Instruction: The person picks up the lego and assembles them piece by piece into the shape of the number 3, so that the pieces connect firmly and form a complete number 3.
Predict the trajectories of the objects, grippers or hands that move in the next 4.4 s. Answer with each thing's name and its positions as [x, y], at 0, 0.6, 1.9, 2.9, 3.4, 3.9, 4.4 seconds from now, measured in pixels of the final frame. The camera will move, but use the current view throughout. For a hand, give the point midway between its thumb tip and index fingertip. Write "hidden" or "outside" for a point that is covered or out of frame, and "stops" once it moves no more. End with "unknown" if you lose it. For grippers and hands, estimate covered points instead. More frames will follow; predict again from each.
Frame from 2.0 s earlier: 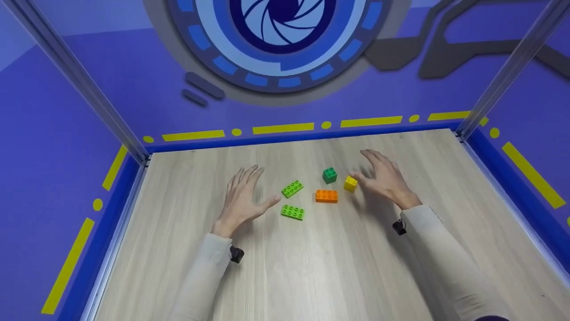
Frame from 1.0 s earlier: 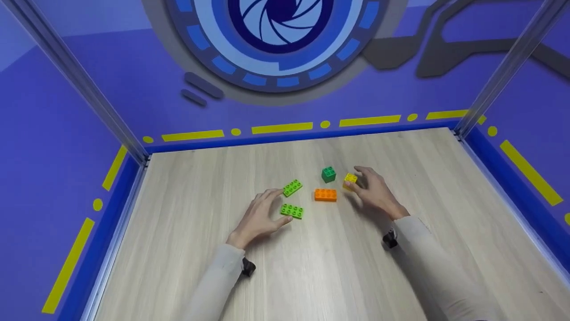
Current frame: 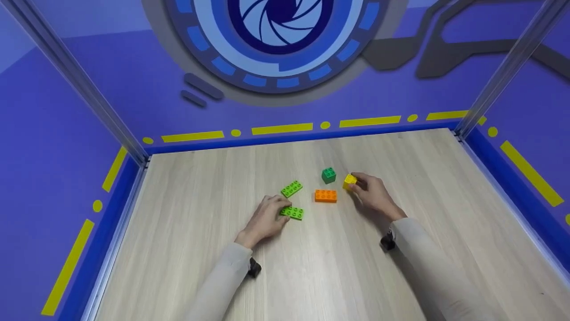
lime green flat lego plate: [292, 212] [294, 215] [304, 223] stops
yellow square lego brick: [349, 183] [350, 182] [347, 186] [335, 192] [329, 199] [323, 205] [318, 209]
left hand: [295, 213] [297, 217] [306, 226] stops
right hand: [354, 183] [354, 182] [351, 186] [338, 193] [331, 199] [325, 204] [320, 209]

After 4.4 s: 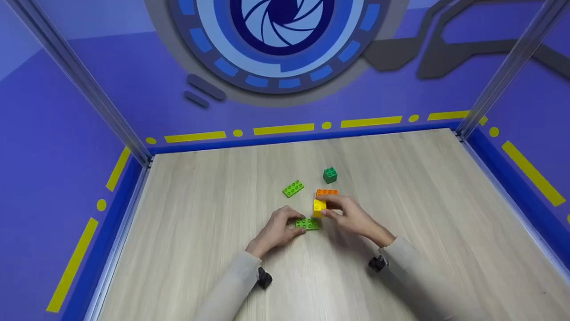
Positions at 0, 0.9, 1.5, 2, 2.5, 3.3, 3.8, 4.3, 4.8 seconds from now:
yellow square lego brick: [319, 209] [313, 217] stops
right hand: [321, 208] [315, 217] [315, 219] stops

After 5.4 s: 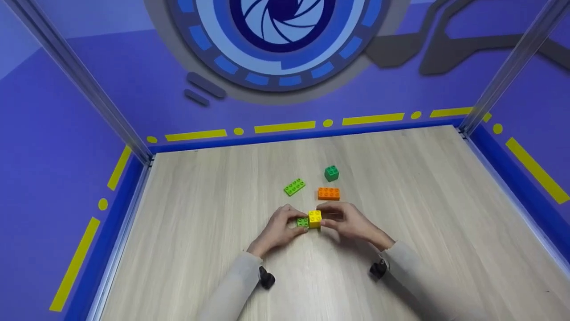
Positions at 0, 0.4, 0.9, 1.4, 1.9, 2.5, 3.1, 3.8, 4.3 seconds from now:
orange long lego brick: [329, 193] [329, 193] [329, 193] [329, 193] [329, 193] [329, 193] [327, 193] [320, 195] [315, 200]
right hand: [322, 218] [329, 208] [331, 199] [329, 194] [329, 196] [331, 196] [329, 196] [324, 198] [317, 204]

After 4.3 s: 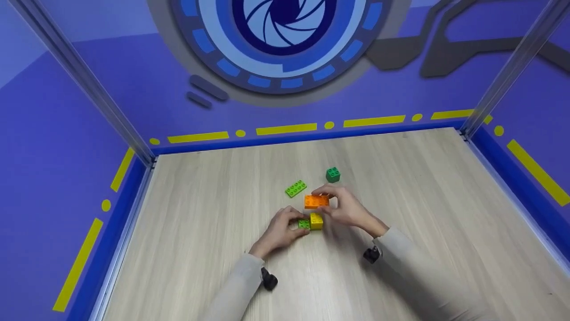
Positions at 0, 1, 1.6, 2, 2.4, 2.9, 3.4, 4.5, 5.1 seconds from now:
orange long lego brick: [316, 202] [311, 212] stops
right hand: [318, 205] [313, 215] [314, 218] [314, 219] [314, 220] [313, 220] [313, 220] [322, 196] [327, 182]

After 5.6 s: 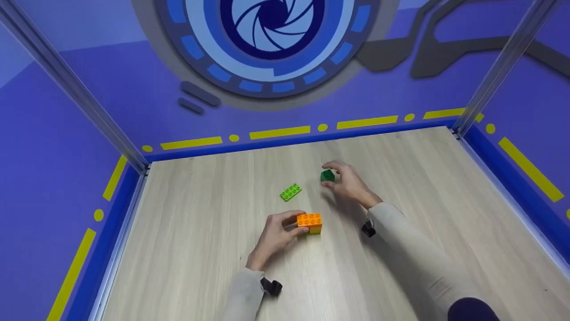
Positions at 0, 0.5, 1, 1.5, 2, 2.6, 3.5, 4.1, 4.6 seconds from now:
dark green square lego brick: [327, 177] [328, 177] [328, 177] [326, 177] [325, 176] [324, 176] [320, 183] [320, 188] [317, 192]
right hand: [325, 178] [327, 178] [330, 178] [331, 176] [329, 176] [327, 177] [324, 184] [325, 190] [323, 195]

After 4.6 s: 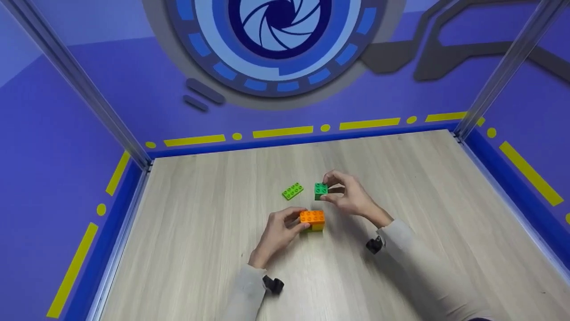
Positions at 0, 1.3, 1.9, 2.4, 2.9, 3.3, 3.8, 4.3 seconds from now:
dark green square lego brick: [321, 191] [319, 204] [318, 207] stops
right hand: [325, 194] [323, 208] [323, 212] stops

